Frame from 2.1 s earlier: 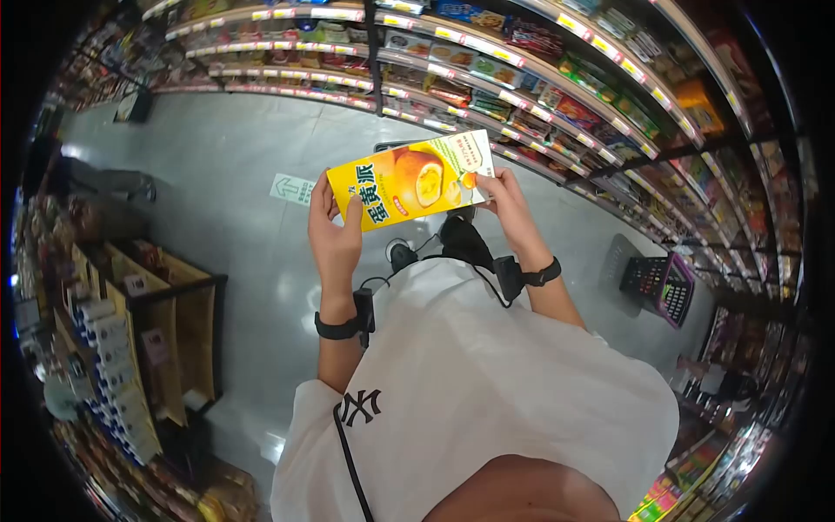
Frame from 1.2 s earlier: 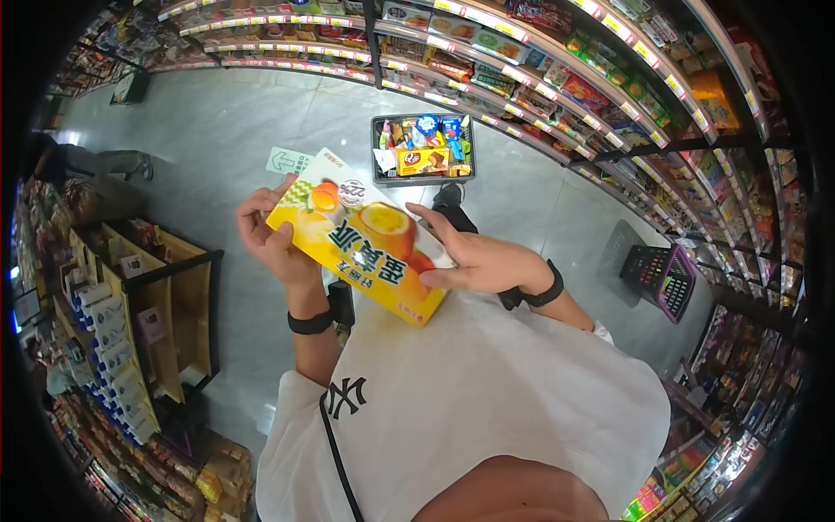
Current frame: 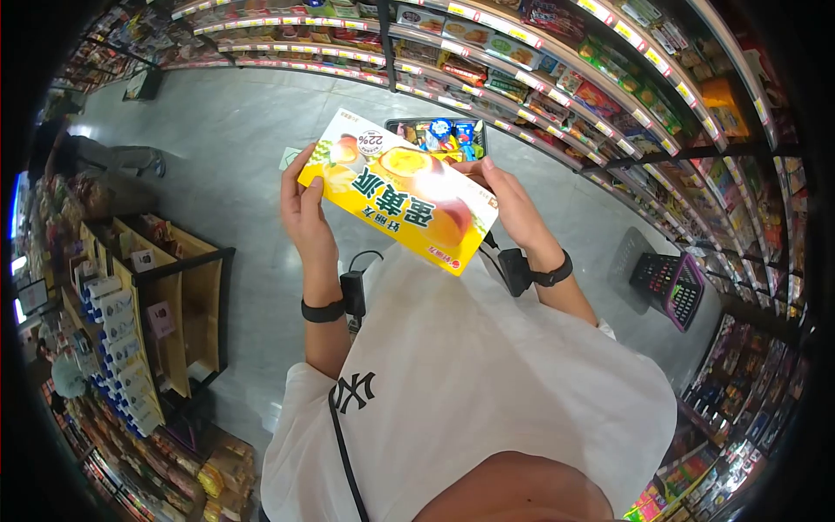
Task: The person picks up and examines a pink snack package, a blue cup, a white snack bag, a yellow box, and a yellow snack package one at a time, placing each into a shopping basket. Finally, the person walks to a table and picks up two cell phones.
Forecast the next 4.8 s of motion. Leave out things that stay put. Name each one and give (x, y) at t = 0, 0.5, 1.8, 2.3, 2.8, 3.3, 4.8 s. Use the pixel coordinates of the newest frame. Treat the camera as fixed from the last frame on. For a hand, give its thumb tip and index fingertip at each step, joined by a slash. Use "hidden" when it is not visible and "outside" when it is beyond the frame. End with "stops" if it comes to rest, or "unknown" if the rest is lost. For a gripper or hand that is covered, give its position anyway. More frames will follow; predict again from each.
yellow egg-yolk pie box: (399, 191) (425, 186) (387, 176) (362, 202) (356, 195) (361, 188) (378, 181)
left hand: (317, 178)/(313, 149) (338, 174)/(327, 149) (339, 196)/(310, 180) (325, 177)/(300, 154) (319, 188)/(287, 144) (307, 178)/(301, 143) (331, 167)/(325, 137)
right hand: (489, 156)/(452, 174) (542, 134)/(475, 149) (463, 239)/(451, 169) (426, 286)/(400, 188) (417, 293)/(392, 173) (417, 290)/(392, 169) (432, 280)/(412, 169)

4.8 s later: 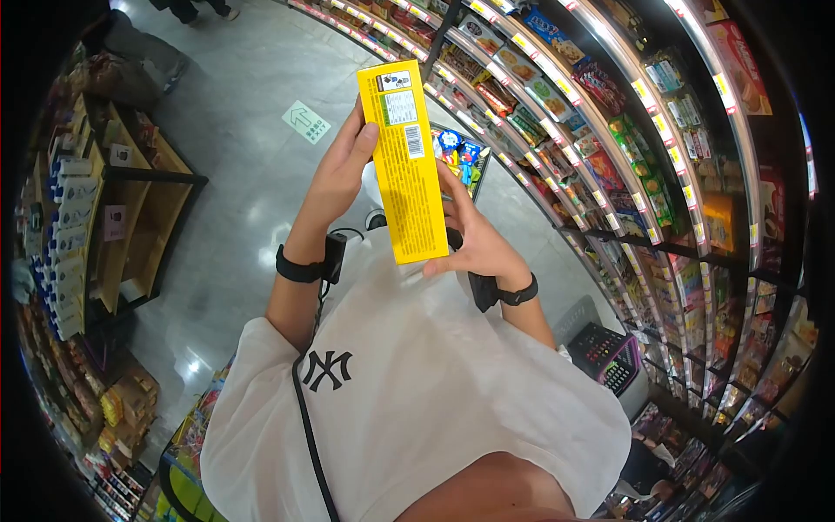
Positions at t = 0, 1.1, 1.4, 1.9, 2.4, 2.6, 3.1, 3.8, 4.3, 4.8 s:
yellow egg-yolk pie box: (403, 162) (440, 168) (449, 183) (455, 150) (436, 161) (442, 164) stops
left hand: (374, 128)/(374, 99) (434, 176)/(423, 142) (447, 175)/(439, 168) (466, 157)/(451, 148) (435, 165)/(430, 163) (408, 175)/(399, 177) (423, 110)/(420, 117) (788, 354)/(785, 358) (781, 366)/(776, 362) (786, 367)/(784, 369)
right hand: (423, 275)/(440, 164) (486, 168)/(461, 168) (484, 174)/(465, 189) (473, 157)/(473, 160) (465, 159)/(466, 168) (470, 164)/(479, 172) (528, 191)/(527, 198) (632, 292)/(629, 287) (751, 419)/(749, 425) (756, 408)/(747, 418)

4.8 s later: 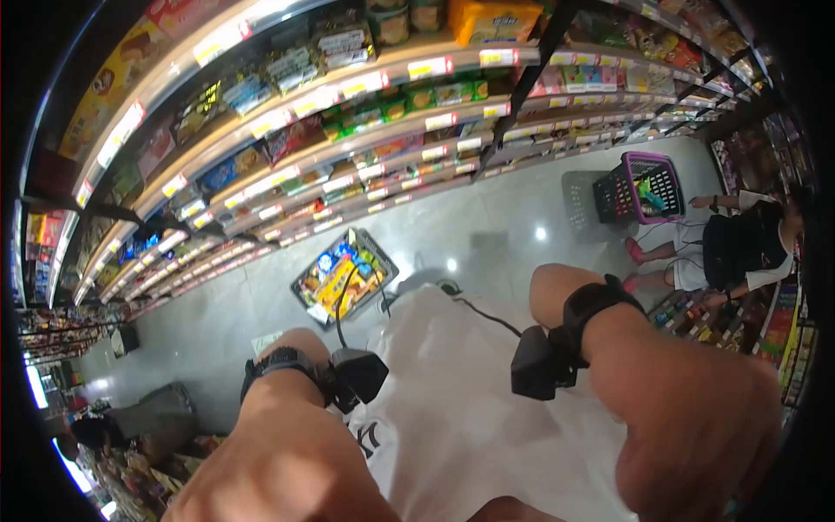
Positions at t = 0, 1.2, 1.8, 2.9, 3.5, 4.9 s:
orange-yellow snack package: (496, 18) (496, 18) (496, 18) (493, 16) (498, 53) (295, 325)
right hand: outside outside outside (474, 22)/(483, 1) (506, 52)/(513, 36) (267, 306)/(262, 299)

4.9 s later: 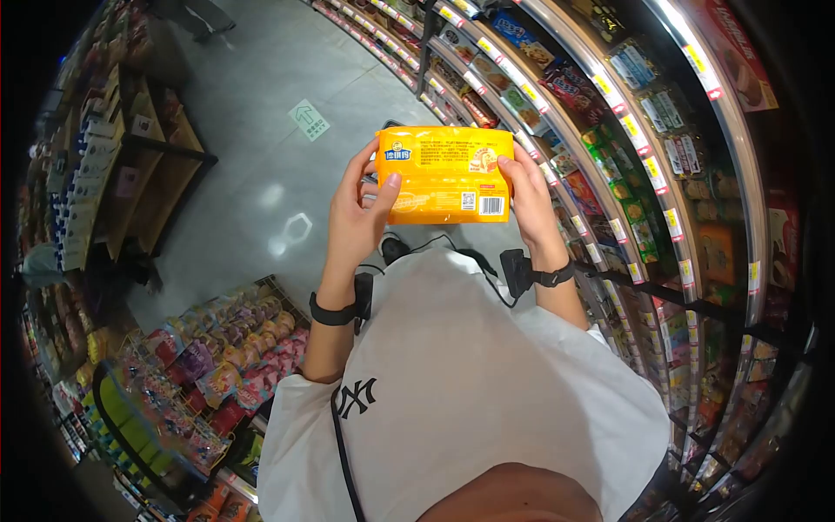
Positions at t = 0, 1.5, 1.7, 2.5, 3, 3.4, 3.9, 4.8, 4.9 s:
orange-yellow snack package: (444, 175) (423, 68) (383, 74) (337, 75) (334, 76) (309, 69) (313, 78) (316, 93) (318, 94)
left hand: (397, 177)/(381, 143) (369, 58)/(384, 34) (331, 66)/(345, 39) (287, 72)/(302, 58) (289, 74)/(303, 64) (292, 74)/(297, 56) (275, 65)/(275, 52) (277, 77)/(279, 62) (277, 78)/(277, 64)
right hand: (502, 157)/(490, 141) (487, 85)/(469, 88) (457, 83)/(441, 87) (394, 64)/(401, 56) (381, 63)/(397, 48) (348, 50)/(383, 14) unknown

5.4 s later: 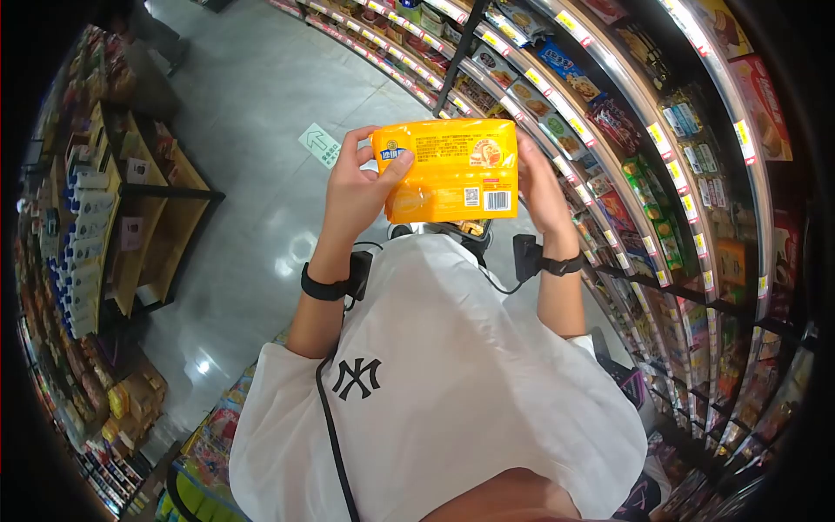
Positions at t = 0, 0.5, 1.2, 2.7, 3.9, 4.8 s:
orange-yellow snack package: (446, 170) (458, 186) (455, 212) (431, 181) stops
left hand: (407, 155)/(380, 134) (437, 173)/(417, 142) (455, 216)/(445, 207) (430, 163)/(435, 168) (476, 252)/(463, 242) (262, 213)/(271, 209)
right hand: (529, 139)/(507, 130) (534, 154)/(493, 154) (467, 205)/(470, 208) (524, 262)/(517, 265) (559, 295)/(557, 300) (408, 161)/(404, 167)

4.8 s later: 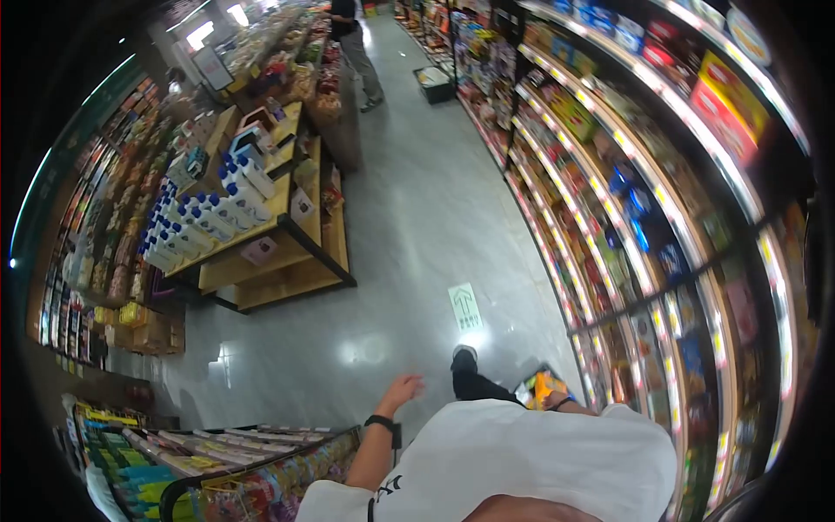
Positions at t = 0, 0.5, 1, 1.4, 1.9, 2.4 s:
left hand: (416, 378)/(423, 377) (381, 336)/(387, 339) (336, 194)/(340, 197) (309, 132)/(311, 136) (287, 138)/(287, 144) (282, 128)/(282, 134)
right hand: (542, 391)/(536, 394) (448, 213)/(445, 219) (454, 146)/(453, 151) (334, 114)/(336, 116) (285, 145)/(276, 141) (285, 142)/(274, 140)

